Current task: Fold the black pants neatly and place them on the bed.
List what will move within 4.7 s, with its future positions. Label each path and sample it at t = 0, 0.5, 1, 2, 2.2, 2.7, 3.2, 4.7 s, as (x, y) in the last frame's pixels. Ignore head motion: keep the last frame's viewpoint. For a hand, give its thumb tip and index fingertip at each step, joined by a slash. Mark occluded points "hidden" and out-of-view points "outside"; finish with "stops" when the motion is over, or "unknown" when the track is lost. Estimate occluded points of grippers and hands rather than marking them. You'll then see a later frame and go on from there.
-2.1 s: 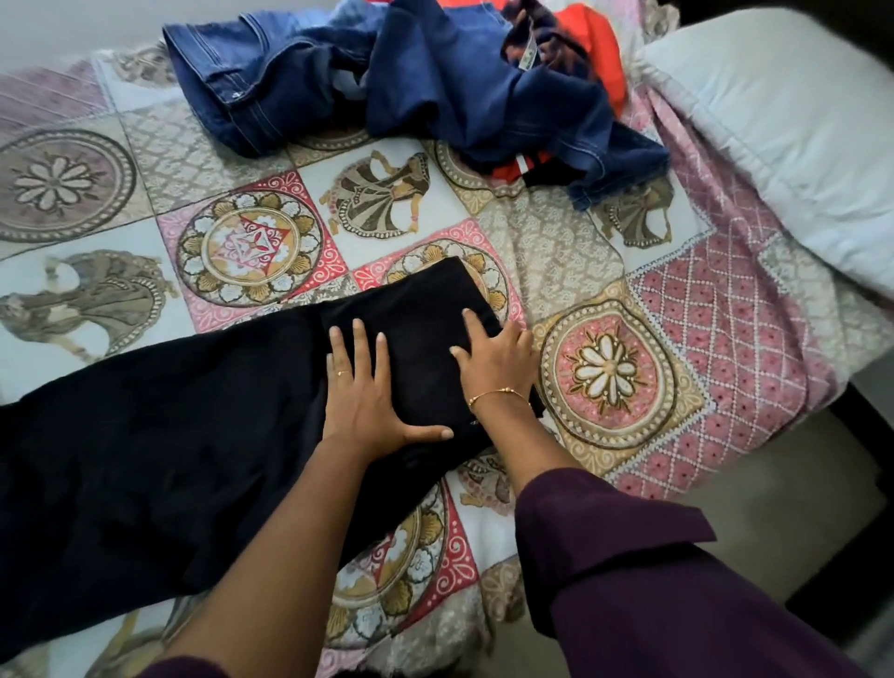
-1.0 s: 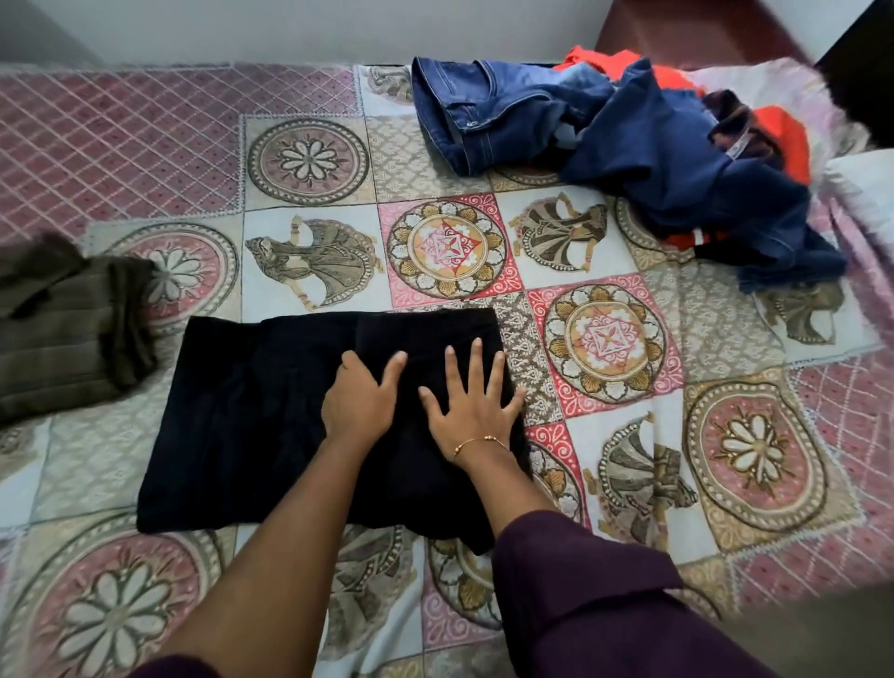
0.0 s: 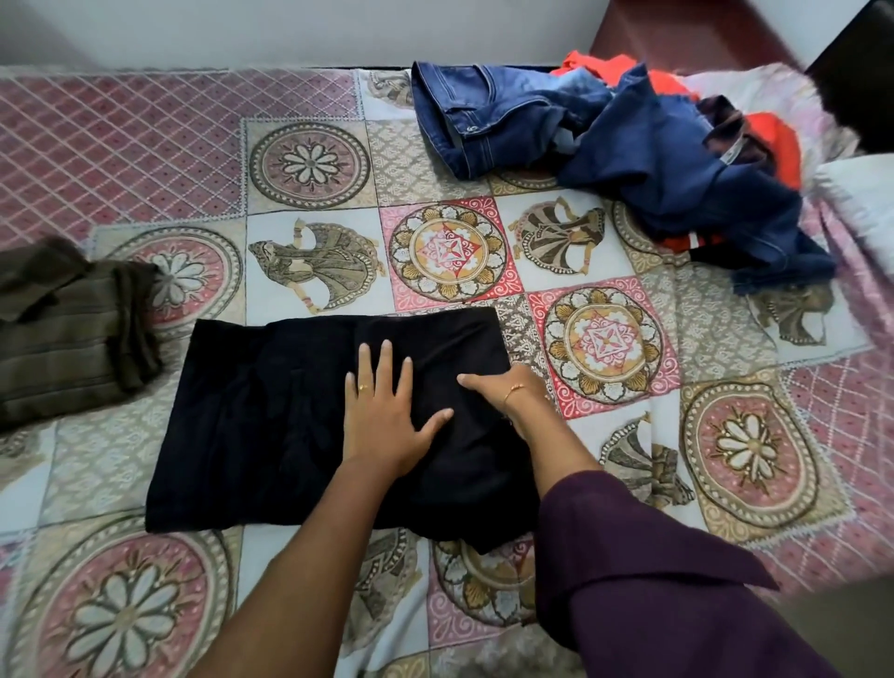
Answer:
black pants: (328, 419) (265, 429) (250, 417) (224, 472) (223, 484) (208, 466) (220, 465) (201, 433)
left hand: (453, 408)/(408, 356) (223, 334)/(258, 356) (196, 396)/(173, 366) (169, 528)/(175, 484) (209, 589)/(186, 494) (166, 458)/(182, 426) (206, 449)/(150, 410) (236, 392)/(230, 387)
right hand: (454, 376)/(490, 381) (212, 331)/(251, 315) (210, 434)/(243, 406) (211, 531)/(242, 472) (222, 555)/(246, 487) (241, 567)/(215, 503) (237, 600)/(243, 532) (284, 392)/(292, 405)

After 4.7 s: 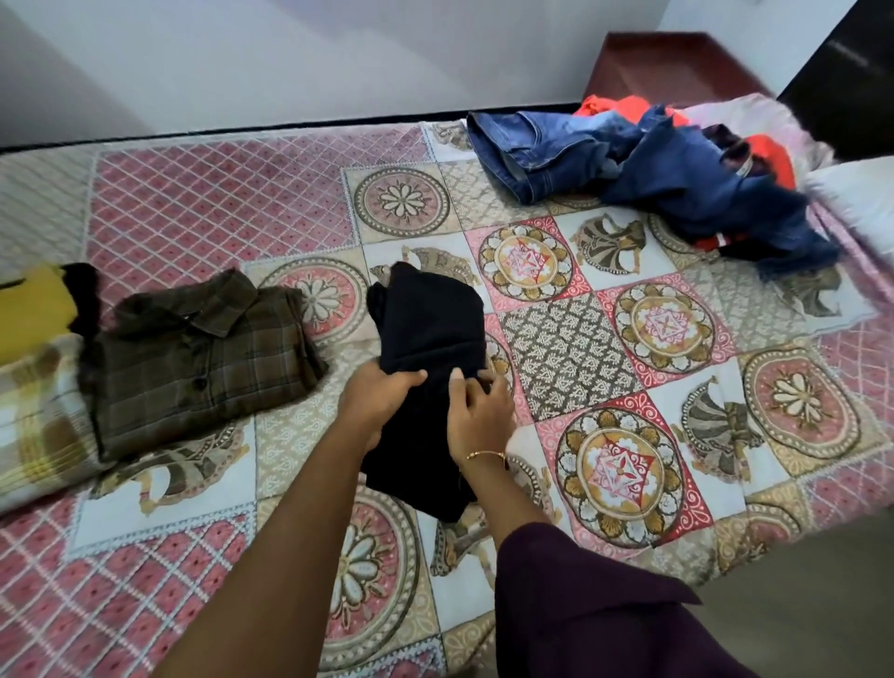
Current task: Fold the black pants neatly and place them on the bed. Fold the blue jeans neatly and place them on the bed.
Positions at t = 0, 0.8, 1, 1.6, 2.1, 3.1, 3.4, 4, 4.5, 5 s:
black pants: (427, 387) (463, 362) (469, 359) (346, 472) (202, 525) (215, 526) (213, 567) hidden hidden hidden
left hand: (426, 365)/(410, 365) (451, 357)/(422, 309) (464, 371)/(413, 303) (330, 485)/(326, 370) (217, 526)/(225, 411) (228, 567)/(250, 441) (296, 471)/(325, 418) outside outside (801, 162)/(779, 161)
right hand: (459, 363)/(452, 378) (489, 384)/(519, 397) (489, 371)/(513, 389) (364, 494)/(389, 500) (248, 534)/(329, 550) (250, 541)/(329, 502) (329, 507)/(382, 468) outside outside (848, 185)/(841, 159)

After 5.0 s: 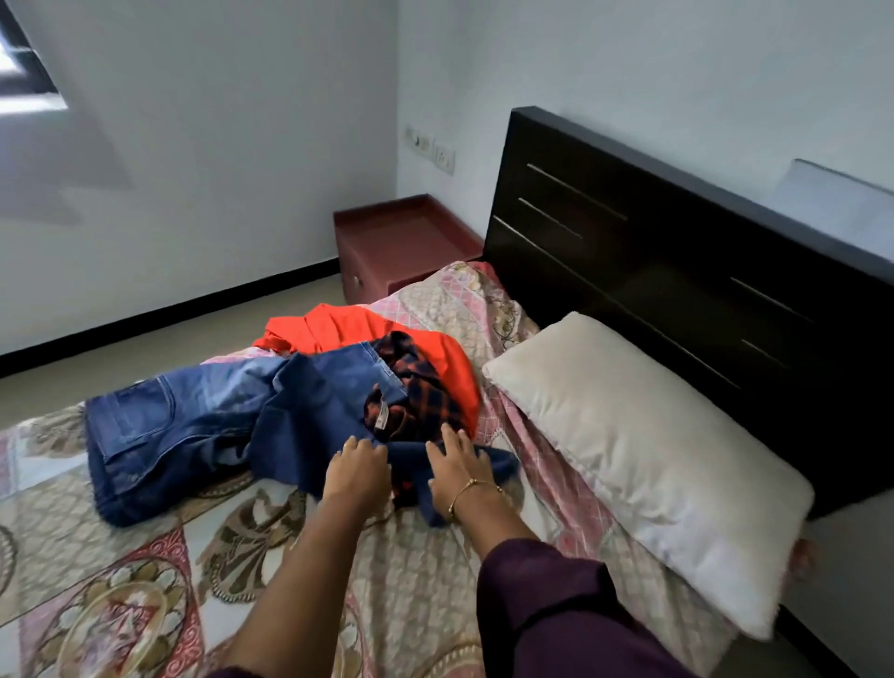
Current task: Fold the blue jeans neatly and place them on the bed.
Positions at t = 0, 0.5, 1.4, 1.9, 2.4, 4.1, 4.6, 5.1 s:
blue jeans: (279, 422) (300, 415) (285, 411) (332, 395) (528, 338) (412, 417) (401, 427) (380, 371)
left hand: (388, 455)/(382, 444) (372, 437)/(376, 426) (235, 439)/(225, 443) unknown
right hand: (435, 473)/(434, 433) (412, 417)/(421, 419) (297, 364)/(293, 373) (324, 77)/(310, 73) outside/(773, 166) (457, 164)/(430, 268) unknown

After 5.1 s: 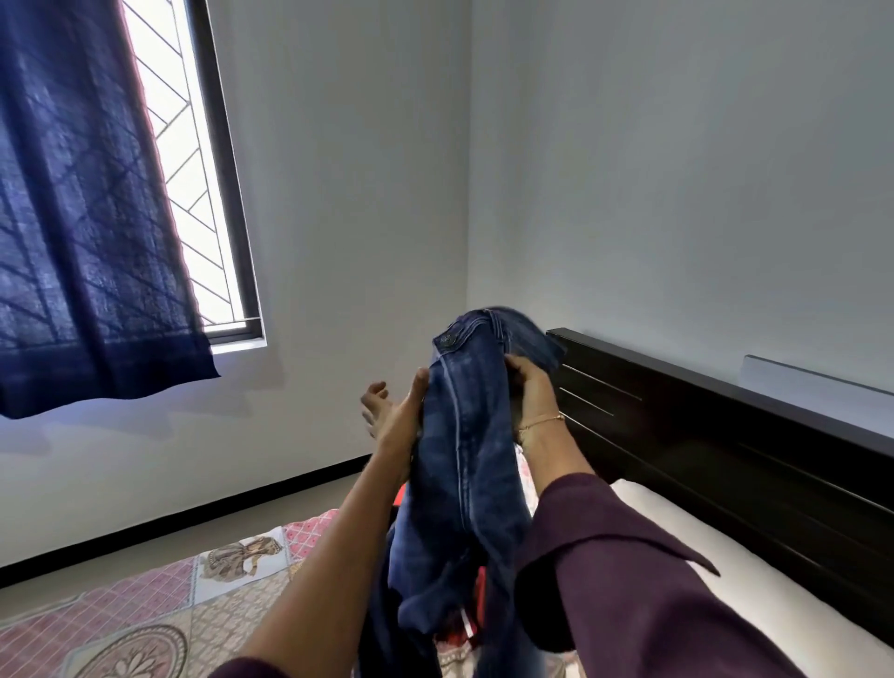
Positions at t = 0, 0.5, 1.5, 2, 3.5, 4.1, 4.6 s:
blue jeans: (461, 482) (501, 508) (412, 533) (403, 526) (429, 540) (437, 544) (435, 537)
left hand: (437, 362)/(401, 382) (489, 411)/(450, 388) (431, 390)/(429, 379) (423, 380)/(405, 391) (432, 436)/(465, 419) (406, 372)/(408, 370) (391, 365)/(401, 348)
right hand: (499, 363)/(494, 370) (537, 393)/(544, 396) (472, 392)/(459, 369) (464, 388)/(451, 368) (523, 390)/(528, 392) (459, 418)/(464, 384) (448, 469)/(463, 406)

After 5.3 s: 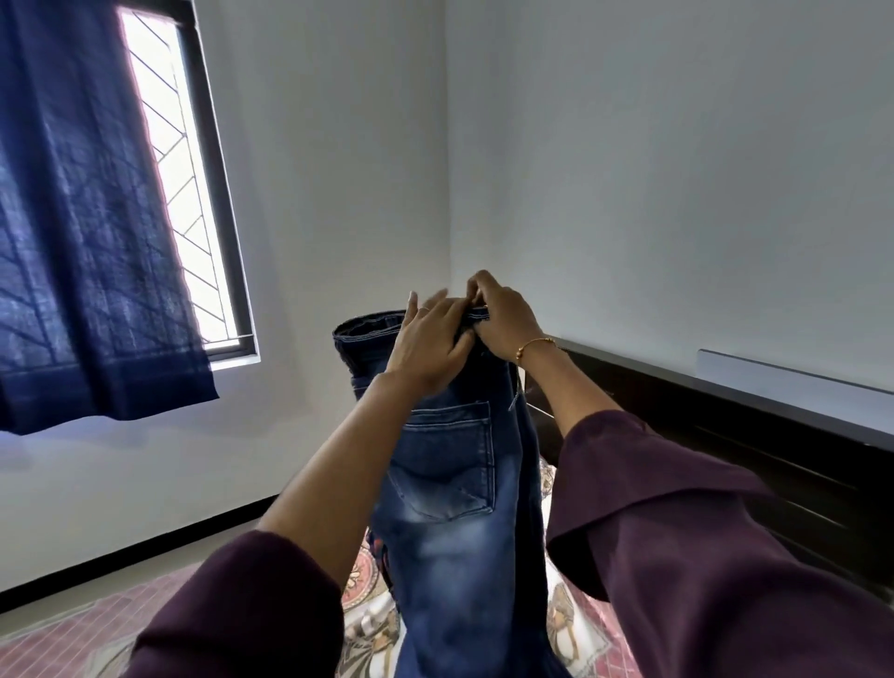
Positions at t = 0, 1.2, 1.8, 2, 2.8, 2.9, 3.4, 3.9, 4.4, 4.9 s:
blue jeans: (454, 510) (406, 462) (466, 367) (472, 456) (409, 524) (391, 575) outside outside outside outside
left hand: (470, 327)/(466, 303) (395, 289)/(347, 281) (373, 396)/(357, 380) (379, 474)/(374, 454) (228, 622)/(234, 599) outside/(173, 669) outside outside outside outside
right hand: (477, 321)/(467, 298) (468, 437)/(475, 440) (518, 305)/(511, 300) (530, 413)/(524, 414) (439, 525)/(442, 504) (410, 606)/(417, 570) outside outside outside outside

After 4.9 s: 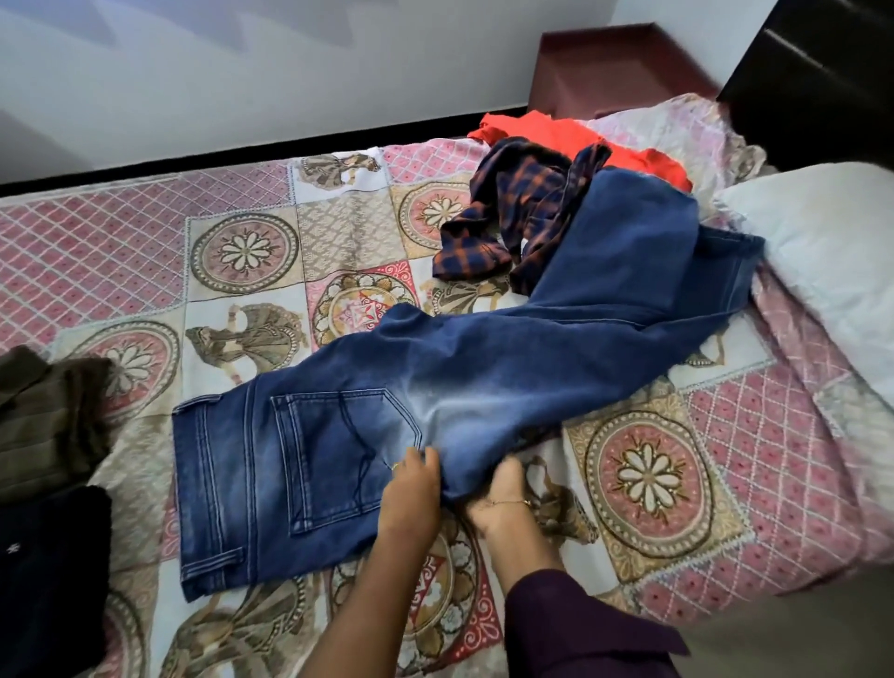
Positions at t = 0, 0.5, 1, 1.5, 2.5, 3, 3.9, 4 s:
blue jeans: (475, 389) (483, 377) (480, 381) (480, 389) (484, 401) (491, 406) (502, 414) (509, 405)
left hand: (429, 483)/(430, 452) (426, 480)/(432, 421) (433, 495)/(438, 426) (483, 500)/(439, 429) (516, 473)/(451, 426) unknown
right hand: (496, 452)/(477, 435) (513, 412)/(495, 407) (564, 369)/(540, 369) (616, 408)/(580, 397) (660, 409)/(656, 387) unknown

